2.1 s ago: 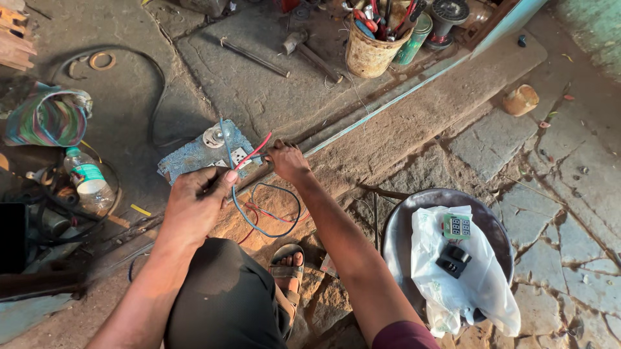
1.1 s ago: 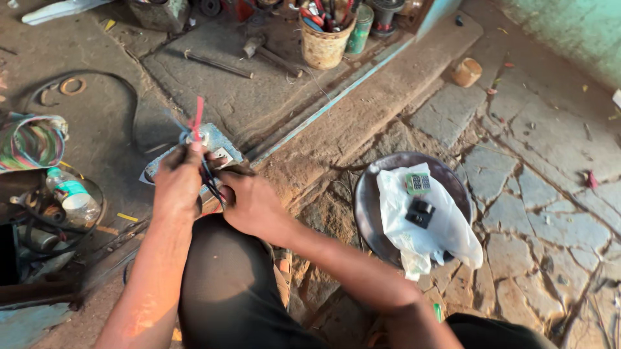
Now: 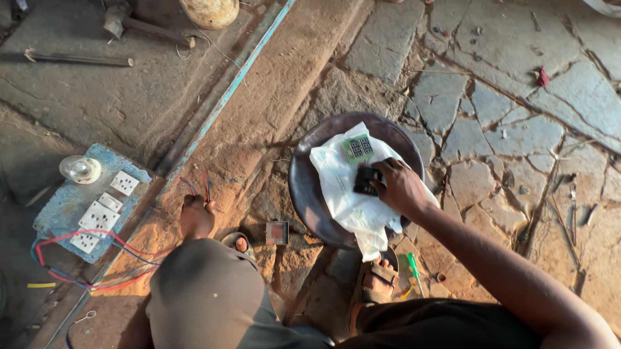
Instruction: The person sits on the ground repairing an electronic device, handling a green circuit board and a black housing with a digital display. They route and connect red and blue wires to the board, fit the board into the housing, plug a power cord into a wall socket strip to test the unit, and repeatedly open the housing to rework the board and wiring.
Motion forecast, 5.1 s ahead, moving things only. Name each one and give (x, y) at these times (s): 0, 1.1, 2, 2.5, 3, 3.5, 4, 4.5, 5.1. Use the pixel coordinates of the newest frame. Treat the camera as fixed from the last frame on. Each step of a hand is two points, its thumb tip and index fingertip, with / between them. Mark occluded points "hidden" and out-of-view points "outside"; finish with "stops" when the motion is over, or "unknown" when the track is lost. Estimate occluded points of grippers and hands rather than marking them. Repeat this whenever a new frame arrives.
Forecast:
red and blue wires: (131, 252) outside stops
green circuit board with digital display: (357, 148) (313, 54) outside (321, 16) (318, 18) (318, 23) (312, 24) (314, 27) (300, 29)
black plastic housing cover: (368, 180) (341, 106) (392, 45) (372, 94) (373, 99) (369, 104) (354, 104) (362, 99) (345, 99)
left hand: (214, 195)/(205, 192) (307, 69)/(315, 30) (345, 5)/outside (299, 28)/(332, 2) (296, 37)/(333, 5) (300, 46)/(331, 6) (301, 48)/(321, 3) (302, 54)/(321, 3) (289, 56)/(304, 5)
right hand: (372, 183)/(374, 166) (325, 58)/(328, 48) outside (367, 31)/(364, 11) (369, 29)/(363, 12) (370, 29)/(362, 13) (363, 23)/(354, 7) (376, 27)/(365, 5) (362, 23)/(353, 1)

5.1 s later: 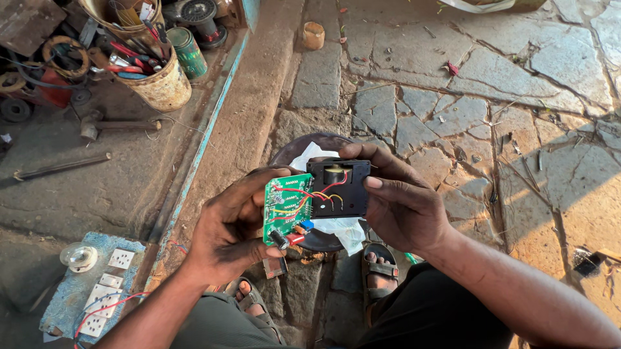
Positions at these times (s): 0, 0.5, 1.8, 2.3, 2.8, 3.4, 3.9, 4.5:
green circuit board with digital display: (287, 208) (270, 222) (281, 252) (281, 244) (288, 249) (295, 246) (294, 237) (302, 239)
black plastic housing cover: (339, 188) (326, 202) (333, 225) (341, 223) (344, 222) (351, 226) stops
left hand: (284, 255)/(282, 173) (261, 275)/(263, 180) (268, 291)/(275, 221) (270, 294)/(278, 205) (275, 297)/(288, 210) (283, 292)/(294, 205) (284, 290)/(295, 197) (293, 292)/(300, 199)
right hand: (373, 182)/(347, 153) (365, 194)/(328, 163) (344, 242)/(347, 201) (349, 234)/(349, 198) (353, 236)/(354, 217) (360, 232)/(360, 214) (346, 234)/(341, 214) (354, 224)/(349, 214)

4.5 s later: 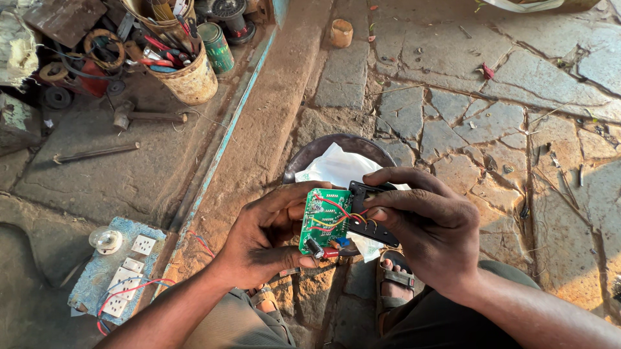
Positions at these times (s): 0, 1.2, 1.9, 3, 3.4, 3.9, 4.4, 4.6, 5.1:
green circuit board with digital display: (325, 222) (329, 227) (329, 226) (317, 215) (305, 207) (301, 202) (299, 202) (294, 196) (301, 197)
black plastic housing cover: (373, 213) (376, 210) (376, 217) (372, 214) (364, 207) (375, 204) (366, 203) (352, 188) (357, 193)
left hand: (315, 268)/(325, 186) (319, 274)/(329, 188) (324, 272)/(330, 188) (309, 267)/(315, 178) (298, 256)/(300, 169) (301, 246)/(297, 166) (295, 236)/(297, 177) (295, 230)/(288, 169) (289, 230)/(296, 176)
right hand: (374, 212)/(370, 203) (368, 236)/(372, 204) (373, 229)/(371, 210) (380, 239)/(372, 186) (365, 251)/(367, 167) (406, 198)/(372, 162) (395, 182)/(352, 166) (373, 234)/(343, 164) (385, 181)/(358, 192)

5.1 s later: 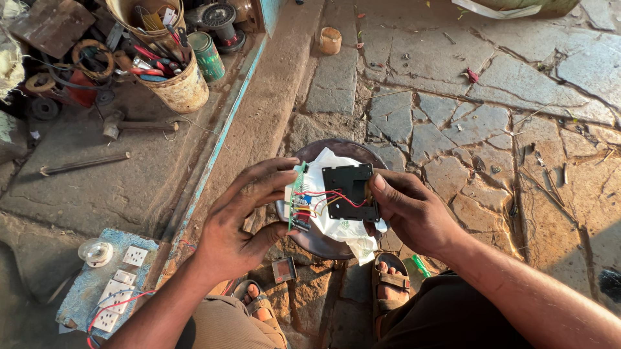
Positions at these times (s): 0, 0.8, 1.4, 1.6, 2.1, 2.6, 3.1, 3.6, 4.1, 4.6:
green circuit board with digital display: (297, 197) (292, 195) (288, 192) (288, 195) (300, 233) (289, 213) (298, 201) (318, 206) (324, 224) (325, 233)
black plastic housing cover: (350, 192) (348, 193) (345, 195) (349, 194) (364, 201) (372, 204) (388, 197) (416, 199) (427, 211) (425, 212)
left hand: (287, 229)/(292, 177) (293, 233)/(286, 164) (277, 215)/(288, 169) (268, 215)/(290, 174) (272, 223)/(298, 213) (262, 185)/(295, 197) (268, 170)/(301, 177) (289, 167)/(320, 181) (293, 180)/(330, 198) (292, 190)/(334, 204)
right hand: (377, 179)/(352, 192) (379, 177)/(360, 180) (354, 200)/(358, 189) (363, 190)/(360, 184) (369, 179)/(357, 172) (381, 184)/(365, 173) (406, 184)/(388, 158) (431, 179)/(406, 163) (442, 187)/(412, 175) (439, 186)/(410, 175)

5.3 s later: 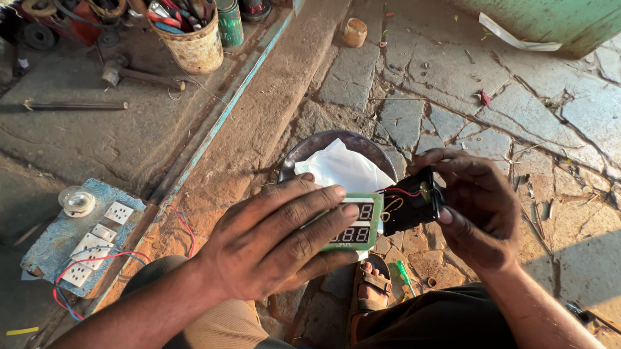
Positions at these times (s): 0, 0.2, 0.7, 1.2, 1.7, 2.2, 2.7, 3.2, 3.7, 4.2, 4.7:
green circuit board with digital display: (351, 222) (349, 224) (323, 202) (323, 226) (328, 242) (327, 244) (322, 243) (324, 231) (332, 222) stops
black plastic housing cover: (410, 202) (407, 202) (405, 213) (402, 221) (404, 238) (407, 242) (409, 246) (412, 237) (415, 238) (414, 237) (391, 242)
left hand: (350, 256)/(343, 207) (347, 258)/(339, 210) (318, 193)/(333, 187) (301, 186)/(325, 206) (309, 197)/(329, 249) (308, 198)/(331, 243) (304, 195)/(313, 244) (301, 186)/(328, 216) (309, 180)/(344, 197) (315, 177)/(343, 180) (318, 178)/(340, 208)
right hand: (442, 216)/(445, 173) (438, 214)/(439, 175) (448, 203)/(419, 181) (392, 270)/(395, 180) (403, 279)/(399, 193) (408, 283)/(402, 193) (409, 287)/(403, 196) (418, 278)/(430, 199) (420, 281)/(440, 208) (423, 279)/(438, 204) (414, 272)/(396, 200)

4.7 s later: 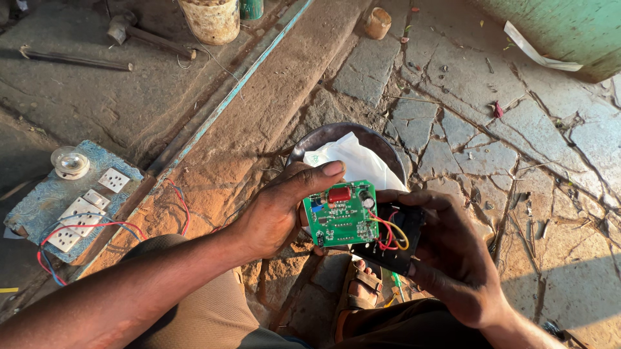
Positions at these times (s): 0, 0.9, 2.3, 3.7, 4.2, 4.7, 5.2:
green circuit board with digital display: (342, 213) (351, 229) (331, 249) (256, 333) (253, 335) (265, 304) (275, 279)
black plastic housing cover: (390, 238) (366, 256) (351, 268) (310, 333) (308, 337) (314, 322) (318, 299)
left hand: (330, 168)/(345, 200) (350, 194)/(357, 232) (335, 221)/(334, 253) (245, 300)/(251, 264) (248, 308)/(237, 263) (231, 241)/(269, 266) (249, 213)/(276, 252)
right hand: (409, 268)/(400, 200) (377, 256)/(363, 206) (357, 249)/(347, 226) (309, 314)/(300, 313) (309, 314)/(296, 309) (313, 300)/(307, 298) (315, 274)/(311, 278)

